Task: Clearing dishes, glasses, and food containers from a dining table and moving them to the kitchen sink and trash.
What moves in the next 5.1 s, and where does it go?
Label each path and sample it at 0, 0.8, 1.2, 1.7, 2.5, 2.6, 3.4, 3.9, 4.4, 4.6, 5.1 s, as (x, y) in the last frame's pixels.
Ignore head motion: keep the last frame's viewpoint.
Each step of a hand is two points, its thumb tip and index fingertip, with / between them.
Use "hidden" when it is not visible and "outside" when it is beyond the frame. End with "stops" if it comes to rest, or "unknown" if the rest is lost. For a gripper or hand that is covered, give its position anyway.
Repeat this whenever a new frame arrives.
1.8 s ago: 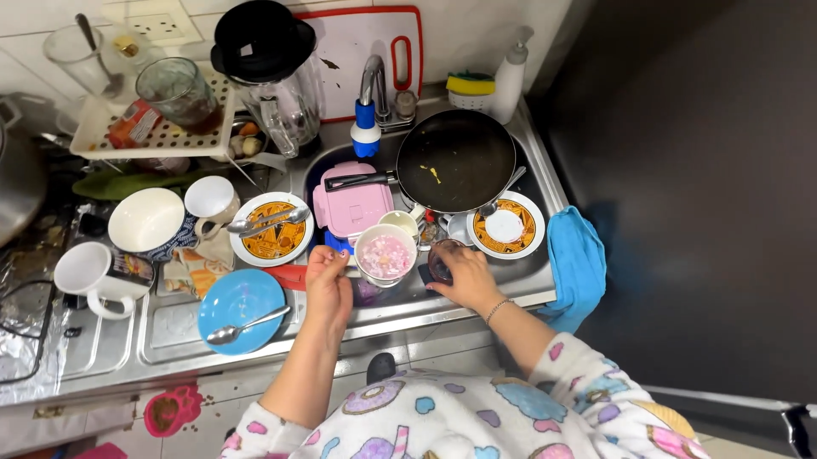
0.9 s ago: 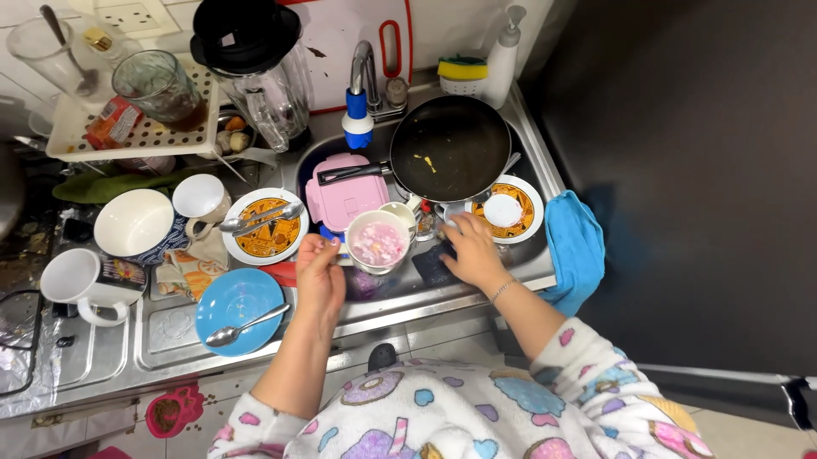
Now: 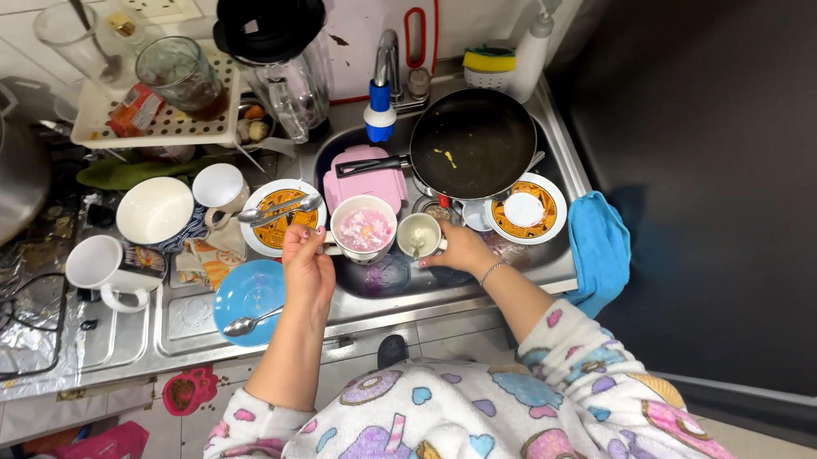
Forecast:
large white patterned mug: (364, 228) (391, 204) (396, 208) (393, 202) (397, 198) (401, 200) (406, 177) (382, 200) (378, 242) (370, 236) (349, 232)
small cream mug: (420, 236) (433, 261) (434, 264) (434, 266) (432, 267) (430, 267) (426, 268) (423, 268) (432, 249) (417, 229) (425, 227)
small metal spoon: (419, 245) (426, 268) (427, 270) (427, 272) (426, 272) (425, 272) (426, 273) (423, 274) (433, 260) (410, 233) (413, 222)
left hand: (320, 231)/(304, 236) (365, 191)/(352, 193) (375, 189)/(362, 185) (375, 185)/(365, 176) (390, 184)/(383, 170) (395, 186)/(390, 172) (427, 219)/(441, 208) (342, 196)/(327, 183) (341, 233)/(319, 221) (332, 229)/(311, 219) (310, 235)/(290, 229)
right hand: (422, 267)/(435, 223) (424, 290)/(436, 239) (425, 293)/(436, 240) (429, 295)/(433, 239) (425, 298)/(433, 241) (428, 296)/(433, 241) (428, 296)/(434, 243) (424, 297)/(432, 245) (434, 279)/(450, 236) (439, 274)/(448, 235) (434, 248)/(450, 244)

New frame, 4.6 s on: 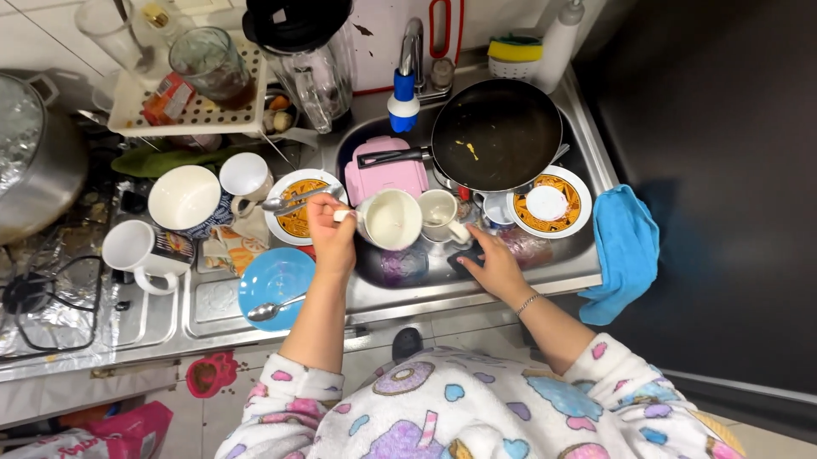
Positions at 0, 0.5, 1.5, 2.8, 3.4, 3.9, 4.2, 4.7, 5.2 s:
large white patterned mug: (391, 219) (370, 215) (384, 236) (283, 259) (277, 278) (281, 281) (279, 287) stops
small metal spoon: (431, 218) (434, 208) hidden (298, 250) (295, 272) (289, 285) (303, 282) (303, 277) (300, 272)
large metal spoon: (273, 307) (273, 307) (273, 307) (273, 307) (297, 277) (56, 337) (218, 300) (212, 302) (203, 301)
metal fork: (321, 192) (321, 192) (321, 192) (321, 192) (321, 192) (321, 192) (321, 192) (301, 199) (283, 205)
left hand: (354, 212)/(333, 201) (332, 217)/(313, 210) (343, 243)/(329, 237) (241, 285)/(226, 290) (233, 299)/(216, 301) (238, 298)/(222, 295) (232, 303)/(219, 303) stops
right hand: (459, 261)/(470, 221) (455, 234)/(472, 231) (446, 197)/(448, 191) (412, 251)/(407, 239) (387, 248)/(391, 249) (340, 204)/(342, 200) (330, 206)/(326, 198) (351, 217)/(347, 205) (319, 201)/(321, 190)

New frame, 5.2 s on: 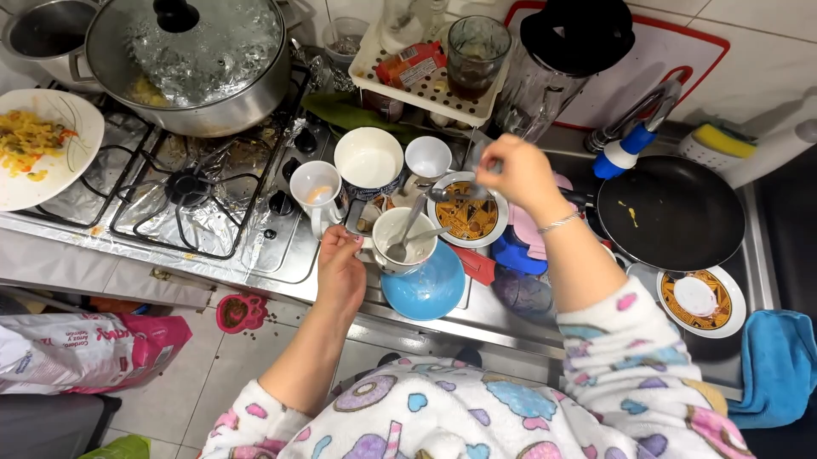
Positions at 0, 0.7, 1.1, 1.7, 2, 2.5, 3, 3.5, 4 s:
large white patterned mug: (403, 240) (409, 240) (409, 241) (416, 239) (432, 235) (455, 234) (513, 228) (531, 242) (554, 245)
small metal spoon: (425, 236) (430, 227) (435, 227) (444, 223) (459, 224) (484, 225) (545, 220) (563, 237) (585, 242)
large metal spoon: (406, 231) (423, 234) (428, 234) (437, 239) hidden hidden hidden hidden hidden
metal fork: (477, 172) (405, 227) (401, 227) (413, 225) hidden hidden hidden hidden hidden
metal spoon: (447, 195) (447, 195) (464, 196) (496, 173) (465, 224) (478, 232) (554, 229) (577, 242) (607, 250)
left hand: (359, 241)/(345, 234) (364, 240)/(350, 232) (364, 240)/(350, 233) (372, 236)/(359, 229) (388, 229)/(375, 222) (410, 224)/(397, 215) (470, 214)/(459, 207) (484, 226)/(476, 217) (509, 226)/(501, 217)
right hand: (478, 179)/(487, 170) (489, 196)/(503, 195) (490, 203)/(489, 190) (511, 148)/(515, 140) (474, 195)/(476, 181) (649, 246)/(661, 234) (712, 285)/(716, 276) (718, 247)/(714, 244) (786, 264)/(795, 245)

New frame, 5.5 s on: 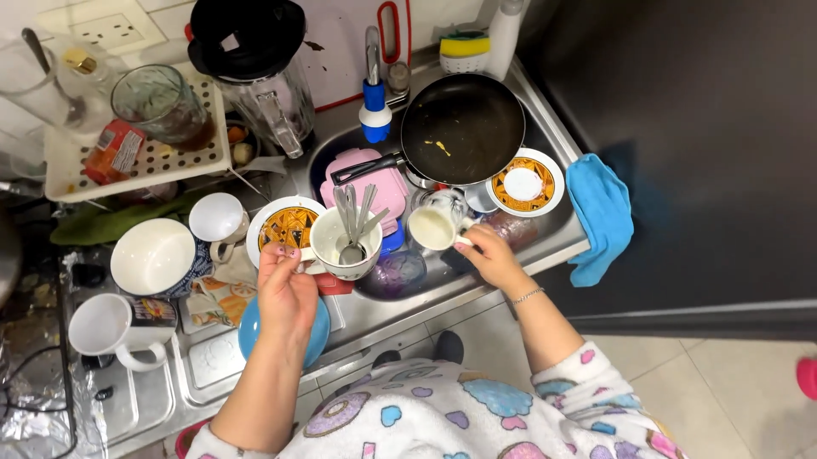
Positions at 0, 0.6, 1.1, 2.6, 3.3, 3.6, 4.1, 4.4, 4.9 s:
large white patterned mug: (346, 242) (361, 245) (469, 290) hidden hidden hidden hidden hidden hidden
small cream mug: (433, 228) (463, 219) (565, 275) outside hidden hidden hidden hidden hidden
small metal spoon: (371, 224) (386, 231) (503, 282) hidden hidden hidden hidden hidden hidden
metal spoon: (351, 235) (374, 231) (458, 265) outside hidden hidden hidden hidden hidden
metal utensil: (365, 208) (383, 212) (503, 265) hidden hidden hidden hidden hidden hidden
left hand: (295, 253)/(282, 253) (318, 245)/(305, 244) (405, 262)/(395, 256) outside outside outside outside unknown
right hand: (457, 246)/(459, 243) (464, 255)/(471, 256) (583, 309)/(569, 322) outside unknown

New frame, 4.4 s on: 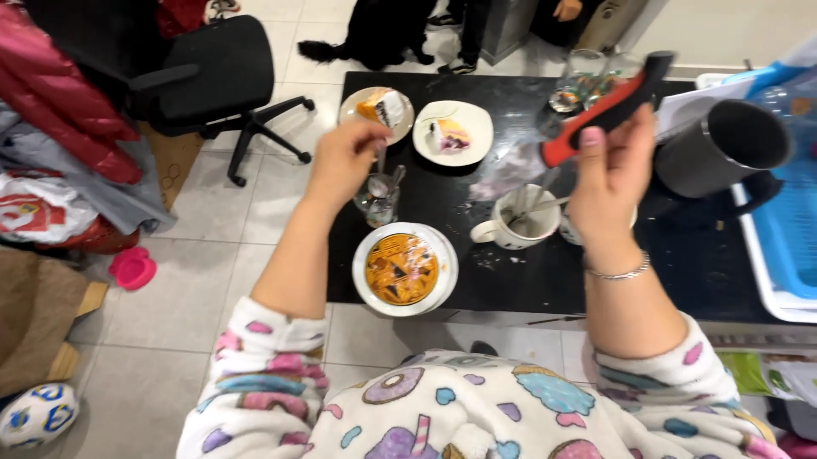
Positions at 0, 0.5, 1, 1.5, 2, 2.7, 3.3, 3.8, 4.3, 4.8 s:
large white patterned mug: (525, 217) (525, 217) (525, 217) (525, 217) (525, 217) (500, 227) (482, 215) (511, 212) (622, 232) (644, 247)
small cream mug: (571, 227) (571, 227) (571, 227) (571, 227) (571, 227) (564, 224) (539, 129) (528, 118) stops
cake server with red and black handle: (562, 148) (523, 207) (532, 208) (534, 208) (531, 205) (508, 188) (494, 183) (530, 188) (654, 214) (687, 227)
metal dessert spoon: (379, 172) (483, 199) hidden hidden hidden hidden hidden hidden hidden hidden
metal dessert spoon: (396, 181) (396, 181) (398, 190) (400, 199) (500, 217) (476, 201) (460, 190) (499, 181) (627, 193) (658, 208)
left hand: (378, 144)/(386, 133) (485, 179)/(495, 166) (402, 177)/(405, 157) (389, 171)/(391, 159) (476, 212)/(469, 181) (451, 233)/(453, 250) (433, 228)/(436, 245) (461, 224)/(463, 241) (565, 230)/(560, 247) (596, 243)/(589, 257)
right hand: (587, 132)/(621, 93) (539, 194)/(558, 167) (551, 188)/(579, 155) (552, 191)/(566, 175) (608, 213)/(626, 198) (569, 245)/(565, 261) (535, 149)/(524, 160) (541, 232)/(541, 195) (606, 277)/(638, 241) (636, 286)/(671, 253)

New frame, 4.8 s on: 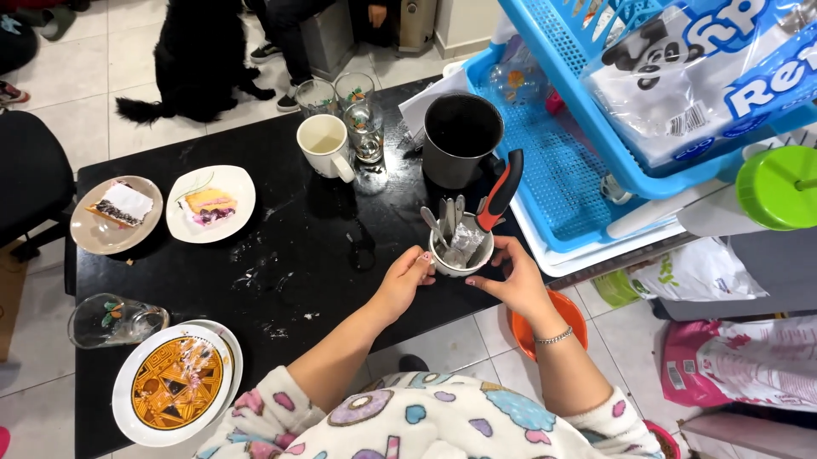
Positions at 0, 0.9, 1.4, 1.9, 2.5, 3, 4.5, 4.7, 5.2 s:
large white patterned mug: (461, 247) (452, 265) stops
cake server with red and black handle: (489, 215) (479, 238) stops
clear printed drinking glass: (117, 321) (117, 321) (117, 321) (117, 321) (117, 321) (117, 321) (346, 212) (343, 187) (343, 187)
beige plate with orange cake slice: (116, 214) (116, 214) (116, 214) (116, 214) (123, 217) (100, 209) (50, 222) stops
white plate with berry cake slice: (211, 204) (211, 204) (211, 204) (211, 204) (234, 204) (214, 186) (145, 196) stops
left hand: (427, 255)/(428, 269) (209, 339)/(199, 321) (70, 408)/(75, 400) (51, 313)/(54, 306) (126, 244)/(127, 239) (116, 239)/(106, 238) (352, 242)/(350, 203) (348, 248)/(352, 220) (161, 334)/(155, 318)
right hand: (469, 284)/(487, 242) (312, 324)/(303, 307) (229, 342)/(228, 330) (242, 229)/(256, 208) (271, 205)/(279, 197) (252, 184)/(261, 177) (357, 227)/(396, 197) (350, 236)/(379, 205) (265, 326)/(272, 308)

